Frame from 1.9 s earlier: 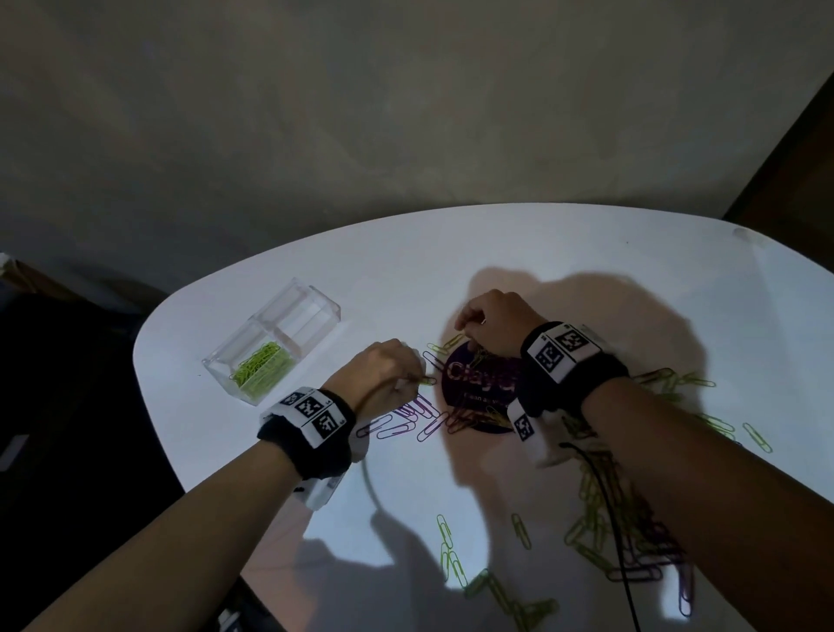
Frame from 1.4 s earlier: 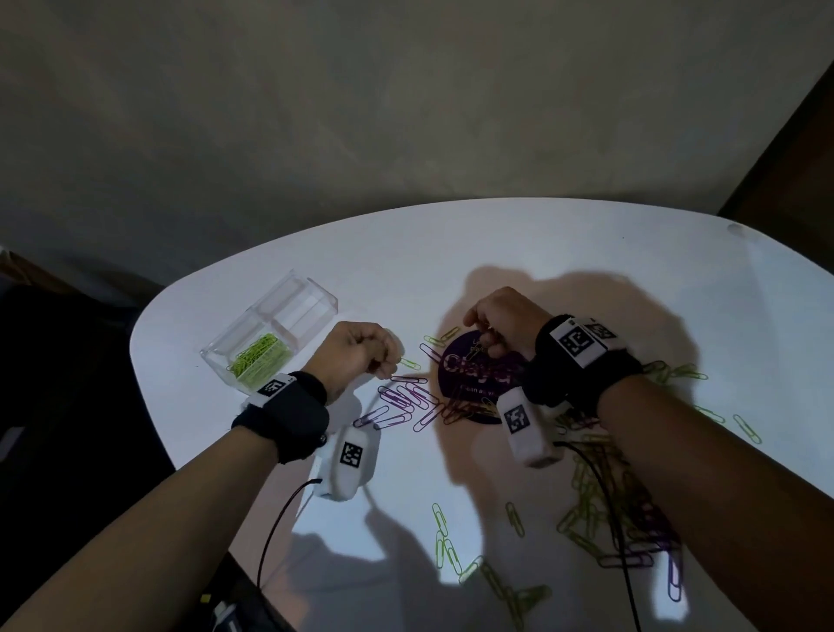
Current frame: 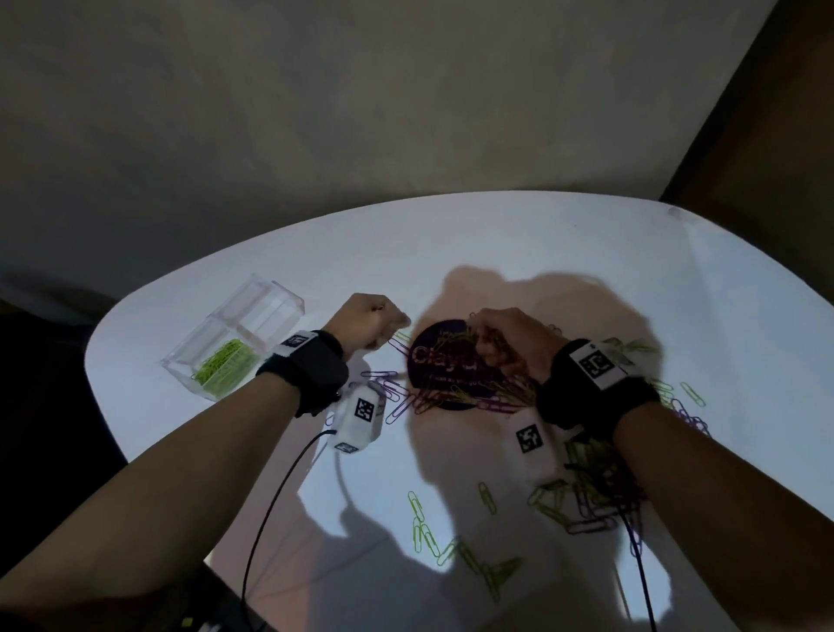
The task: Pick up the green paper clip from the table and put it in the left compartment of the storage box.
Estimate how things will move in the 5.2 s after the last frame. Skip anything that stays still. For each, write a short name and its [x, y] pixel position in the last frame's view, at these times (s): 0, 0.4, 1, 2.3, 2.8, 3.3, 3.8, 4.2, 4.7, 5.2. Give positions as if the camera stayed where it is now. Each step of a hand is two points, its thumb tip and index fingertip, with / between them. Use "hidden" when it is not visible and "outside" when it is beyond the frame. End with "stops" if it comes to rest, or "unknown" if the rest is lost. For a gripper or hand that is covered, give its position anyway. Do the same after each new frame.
bunch of green paper clips: [399, 337] [396, 374] [391, 443] hidden hidden hidden [469, 504] [493, 481] hidden hidden
bunch of green paper clips: [493, 571] [493, 571] [493, 571] [493, 571] [494, 564] [494, 581] [548, 530] [599, 484] hidden hidden
green paper clip: [486, 496] [486, 496] [486, 496] [483, 517] hidden hidden hidden hidden hidden hidden
small cluster of green paper clips: [425, 532] [425, 532] [425, 532] [453, 541] [445, 546] [452, 536] hidden hidden hidden hidden
left hand: [402, 315]/[399, 328] [403, 331]/[400, 341] [391, 420]/[396, 435] [458, 563]/[451, 546] [469, 562]/[433, 579] [439, 568]/[436, 562] [473, 500]/[472, 523] [490, 439]/[501, 469] [553, 469]/[558, 457] [552, 487]/[562, 459]
right hand: [466, 321]/[480, 337] [456, 386]/[460, 385] [511, 402]/[516, 403] [515, 517]/[501, 521] [499, 597]/[507, 548] [509, 575]/[500, 586] [522, 536]/[528, 559] [601, 462]/[594, 478] [585, 482]/[588, 478] [594, 485]/[583, 469]

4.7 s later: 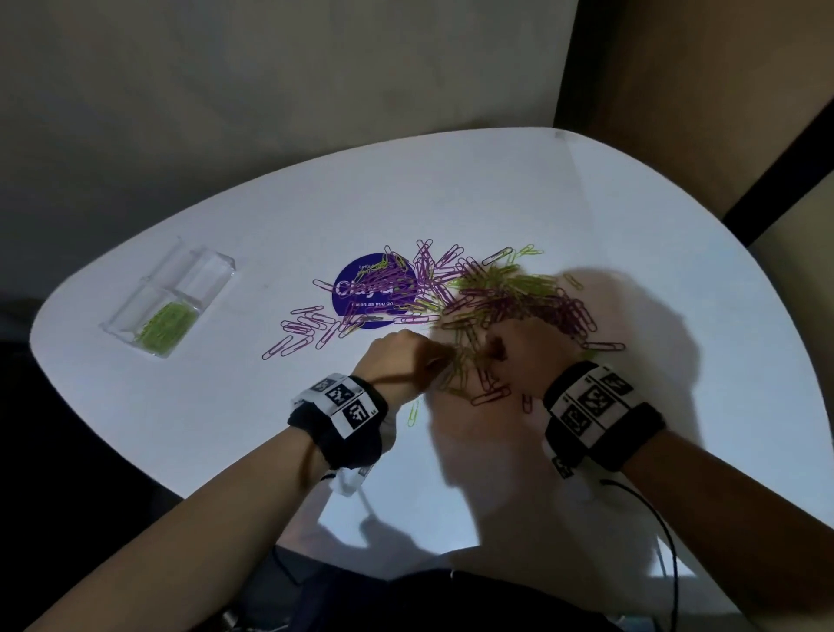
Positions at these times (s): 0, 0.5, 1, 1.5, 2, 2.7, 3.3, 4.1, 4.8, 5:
bunch of green paper clips: hidden hidden hidden hidden hidden hidden hidden hidden [367, 388] [380, 412]
left hand: [453, 354]/[462, 348] [453, 368]/[464, 348] [441, 360]/[459, 353] [453, 365]/[470, 354] [452, 400]/[456, 366] [411, 417]/[365, 408] [423, 392]/[406, 353] [415, 372]/[399, 370] [371, 362]/[376, 389] [402, 377]/[391, 410]
right hand: [481, 360]/[484, 358] [485, 359]/[479, 351] [489, 371]/[484, 369] [476, 385]/[481, 377] [478, 401]/[478, 368] [420, 394]/[429, 363] [438, 358]/[441, 369] [463, 345]/[449, 349] [455, 363]/[453, 393] [462, 418]/[483, 445]

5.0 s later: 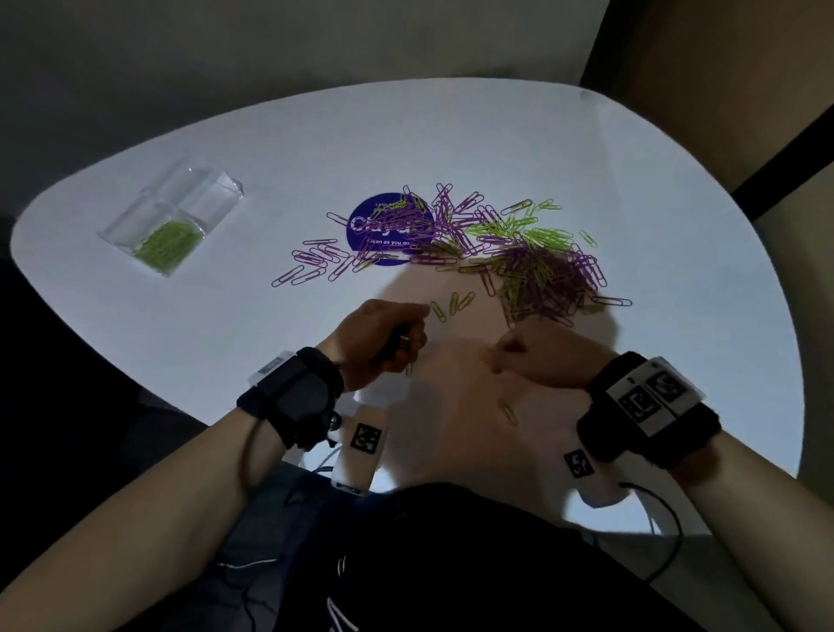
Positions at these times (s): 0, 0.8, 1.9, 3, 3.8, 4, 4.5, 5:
bunch of green paper clips: [401, 339] hidden [409, 316] hidden [357, 298] [369, 299] [266, 275] [150, 248]
bunch of green paper clips: hidden hidden hidden hidden [462, 282] [465, 280] [356, 246] [250, 212]
green paper clip: [409, 369] [409, 369] [409, 369] [392, 357] hidden hidden hidden hidden
left hand: [424, 308]/[414, 336] [471, 461]/[462, 448] [408, 316]/[381, 333] [389, 355]/[379, 361] [374, 284]/[363, 294] [378, 287]/[370, 287] [413, 309]/[405, 310] [156, 213]/[141, 232]
right hand: [480, 352]/[497, 379] [486, 406]/[502, 393] [463, 273]/[487, 294] [441, 307]/[447, 303] [444, 277]/[453, 277] [458, 268]/[456, 271] [436, 236]/[456, 259] [303, 180]/[325, 199]

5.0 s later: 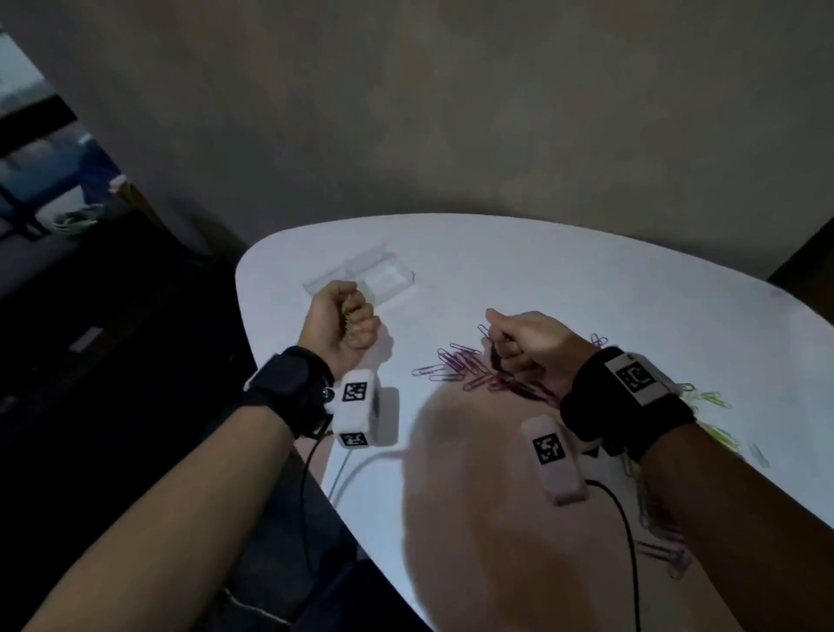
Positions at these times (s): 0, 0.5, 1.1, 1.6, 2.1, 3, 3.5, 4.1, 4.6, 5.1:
bunch of green paper clips: [427, 312] [359, 260] hidden hidden hidden hidden hidden hidden hidden hidden
bunch of green paper clips: [539, 339] [539, 339] [539, 339] [539, 339] [539, 339] [545, 345] [550, 340] [556, 333] hidden hidden
left hand: [361, 294]/[349, 308] [342, 260]/[351, 273] [278, 272]/[297, 266] [482, 333]/[502, 332] [516, 362]/[532, 349] [541, 338]/[536, 339] [537, 341]/[536, 336] [561, 341]/[575, 332] [574, 344]/[575, 372] [595, 400]/[570, 391]
right hand: [487, 308]/[503, 334] [344, 241]/[345, 246] [310, 244]/[325, 264] [542, 324]/[527, 329] [566, 389]/[553, 353] [579, 344]/[575, 343] [590, 348]/[574, 353] [670, 371]/[654, 367] [654, 425]/[674, 451] [621, 426]/[603, 411]

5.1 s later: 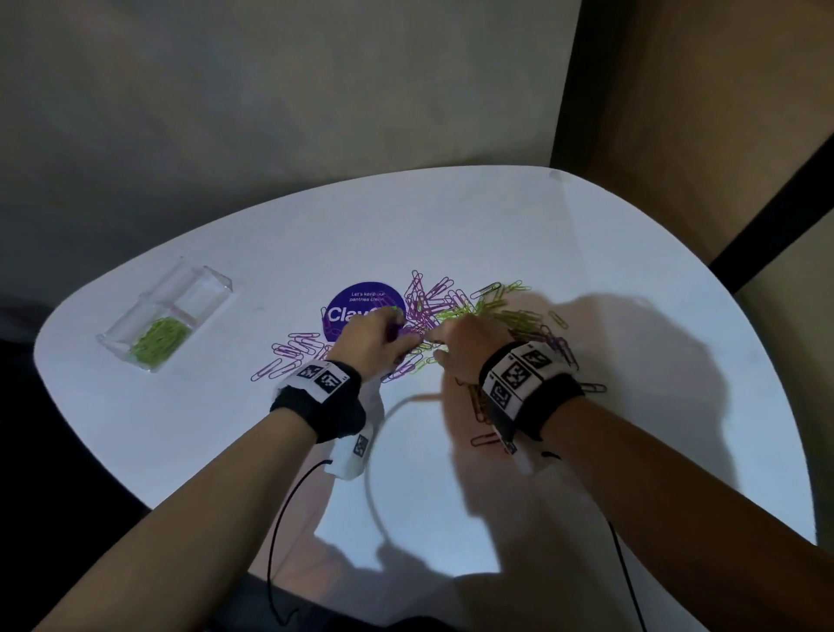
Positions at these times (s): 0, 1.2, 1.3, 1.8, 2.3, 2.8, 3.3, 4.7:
bunch of green paper clips: hidden hidden hidden hidden hidden [384, 350] [349, 354] hidden
left hand: [416, 334]/[398, 334] [372, 335]/[370, 347] [362, 323]/[362, 330] [388, 347]/[374, 359] [385, 357]/[372, 354] [376, 354]/[371, 361] [351, 348]/[344, 345] [379, 332]/[377, 340]
right hand: [440, 348]/[428, 340] [422, 341]/[423, 343] [419, 337]/[422, 339] [412, 327]/[417, 326] [410, 341]/[402, 340] [415, 345]/[413, 339] [418, 342]/[414, 338] [443, 327]/[442, 350]

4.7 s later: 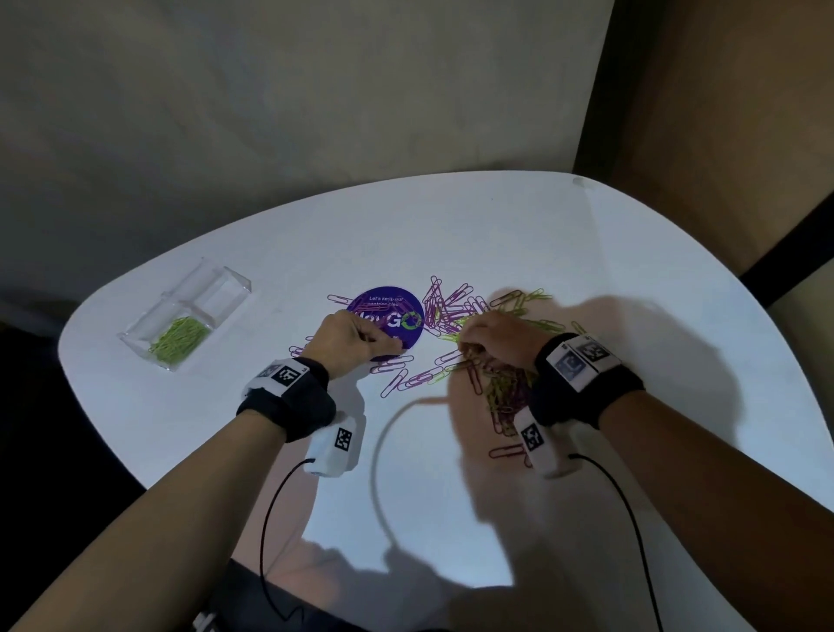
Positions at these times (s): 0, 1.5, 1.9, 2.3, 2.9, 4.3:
bunch of green paper clips: hidden hidden hidden hidden [433, 337] [169, 331]
left hand: [398, 338]/[395, 346] [416, 322]/[416, 322] [412, 325]/[407, 324] [403, 298]/[393, 314] [431, 322]/[431, 331] [161, 285]/[162, 317]
right hand: [463, 335]/[462, 358] [458, 324]/[452, 318] [445, 318]/[441, 311] [445, 319]/[451, 317] [453, 328]/[460, 326] [195, 331]/[206, 344]

